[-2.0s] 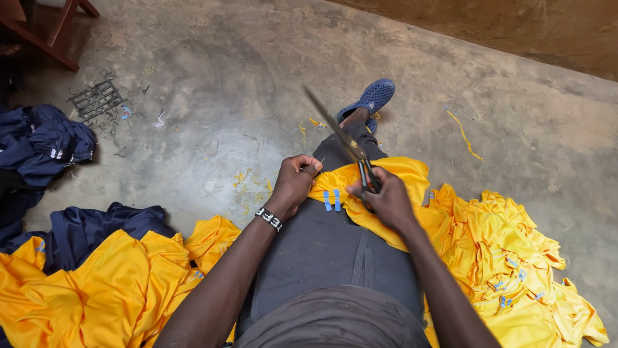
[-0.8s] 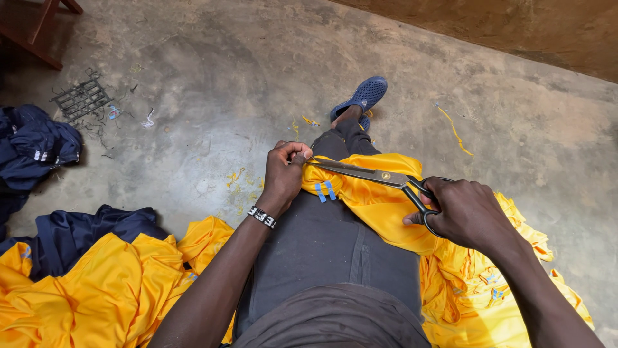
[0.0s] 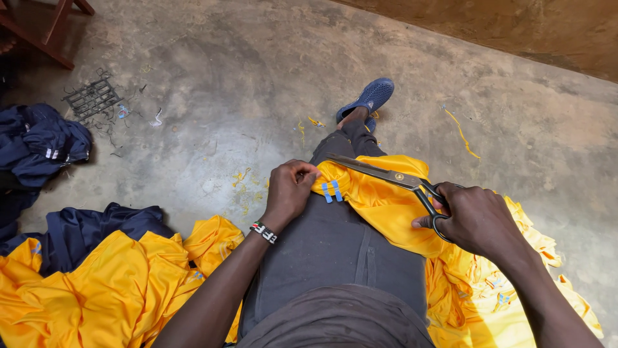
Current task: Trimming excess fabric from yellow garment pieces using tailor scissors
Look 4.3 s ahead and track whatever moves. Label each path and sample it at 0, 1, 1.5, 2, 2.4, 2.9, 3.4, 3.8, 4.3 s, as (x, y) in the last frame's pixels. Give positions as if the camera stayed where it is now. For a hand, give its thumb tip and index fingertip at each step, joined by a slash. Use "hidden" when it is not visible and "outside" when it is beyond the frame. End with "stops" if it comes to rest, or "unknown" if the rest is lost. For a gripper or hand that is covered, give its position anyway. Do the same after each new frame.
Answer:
black-handled tailor scissors: (399, 178) (361, 131) (339, 152) (376, 175) (385, 197) (399, 215) (393, 212) (380, 200) (385, 200)
yellow garment with blue stripes: (383, 199) (382, 179) (383, 180) (372, 181) (375, 177) (382, 176) (378, 172) (375, 168) (380, 168)
left hand: (317, 173)/(319, 174) (321, 166)/(332, 175) (329, 163)/(331, 172) (327, 181)/(325, 171) (340, 182)/(328, 155) (351, 182)/(339, 148) (344, 180)/(332, 141) (353, 184)/(338, 145) (349, 169)/(345, 147)
right hand: (414, 225)/(454, 214) (342, 179)/(355, 170) (329, 205)/(335, 192) (374, 219)/(384, 217) (382, 245)/(414, 240) (395, 268)/(429, 260) (391, 268)/(425, 259) (372, 259)/(402, 241) (381, 253)/(422, 245)

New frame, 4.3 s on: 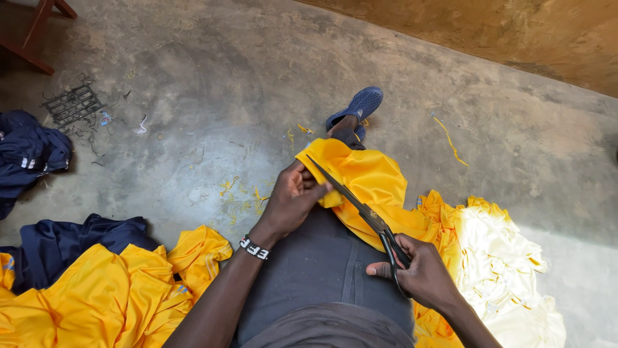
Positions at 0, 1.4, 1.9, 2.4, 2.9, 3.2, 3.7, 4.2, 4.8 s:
black-handled tailor scissors: (371, 216) (364, 220) (366, 215) (367, 220) (372, 221) (371, 224) (371, 222) (364, 216) (355, 216)
left hand: (333, 186)/(330, 162) (328, 191)/(321, 163) (332, 201)/(323, 174) (334, 197)/(324, 169) (338, 192)/(334, 167) (341, 201)/(331, 172) (348, 212)/(336, 181) (343, 218)/(334, 188) (338, 230)/(341, 194)
right hand: (366, 269)/(407, 261) (353, 277)/(394, 266) (357, 266)/(395, 260) (353, 278)/(395, 263) (361, 271)/(401, 270) (357, 280)/(381, 257) (358, 276)/(398, 269) (357, 266)/(395, 262) (348, 268)/(382, 263)

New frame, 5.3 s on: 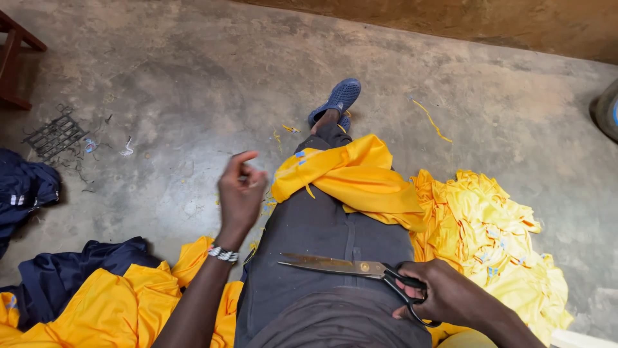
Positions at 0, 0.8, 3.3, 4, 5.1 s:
black-handled tailor scissors: (365, 268) (358, 280) (365, 286) stops
yellow garment with blue stripes: (352, 179) (127, 186) hidden hidden hidden
yellow garment with blue stripes: hidden hidden (384, 209) (472, 167) (362, 183)
left hand: (263, 174)/(258, 155) outside unknown
right hand: (394, 319)/(422, 292) (391, 304)/(402, 284) (431, 211)/(439, 206) (561, 160)/(594, 143) (406, 197)/(407, 185)

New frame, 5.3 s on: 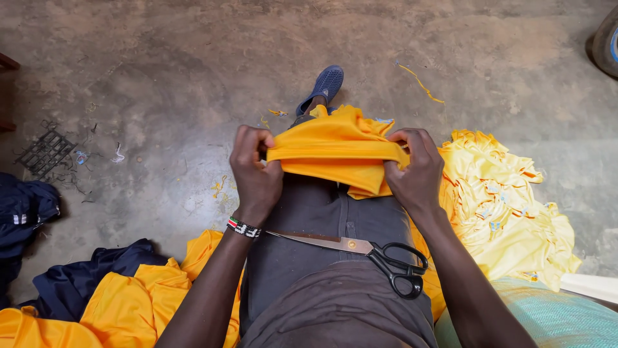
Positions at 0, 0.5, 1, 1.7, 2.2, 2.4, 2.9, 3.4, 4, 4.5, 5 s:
black-handled tailor scissors: (351, 245) (351, 245) (351, 245) (351, 245) (351, 245) (352, 251) (360, 257) (367, 255) (420, 219) (408, 208) (402, 207)
yellow garment with blue stripes: (338, 149) (322, 157) (342, 157) (333, 150) (333, 161) (329, 164) (331, 166) (333, 165) (335, 164) stops
left hand: (272, 149)/(270, 146) (229, 144)/(219, 135) (335, 137)/(342, 131) (234, 122)/(243, 108) (292, 187)/(297, 174) (326, 208)/(326, 194) (321, 202)/(319, 201) (314, 198)/(318, 198) (311, 190)/(318, 190) (314, 181)/(315, 186) (315, 181)/(316, 184)
right hand: (396, 152)/(392, 140) (405, 154)/(406, 147) (352, 139)/(351, 125) (427, 179)/(427, 170) (401, 264)/(402, 253) (411, 277)/(394, 255) (402, 286)/(399, 262) (412, 279)/(411, 267) (438, 255)/(475, 227) (420, 243)/(453, 221) (415, 243)/(445, 217)

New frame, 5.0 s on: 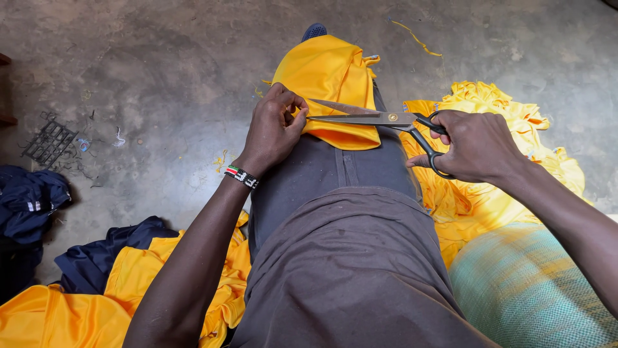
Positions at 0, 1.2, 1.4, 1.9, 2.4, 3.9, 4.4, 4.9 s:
black-handled tailor scissors: (392, 118) (377, 126) (369, 130) (354, 131) (370, 109) (354, 29) (354, 67) (343, 45)
yellow garment with blue stripes: (326, 89) (325, 89) (323, 90) (320, 90) (311, 94) (332, 55) (323, 80) (325, 84)
left hand: (304, 110)/(305, 112) (303, 121)/(303, 120) (301, 128)/(301, 126) (300, 132)/(300, 133) (238, 122)/(231, 109) (331, 27)/(326, 12) (266, 107)/(272, 89) (276, 101)/(275, 80)
right hand: (410, 164)/(440, 136) (396, 168)/(423, 135) (390, 169)/(415, 137) (381, 166)/(400, 137) (388, 158)/(413, 139) (332, 82)/(350, 64) (357, 114)/(358, 102) (339, 86)/(352, 85)

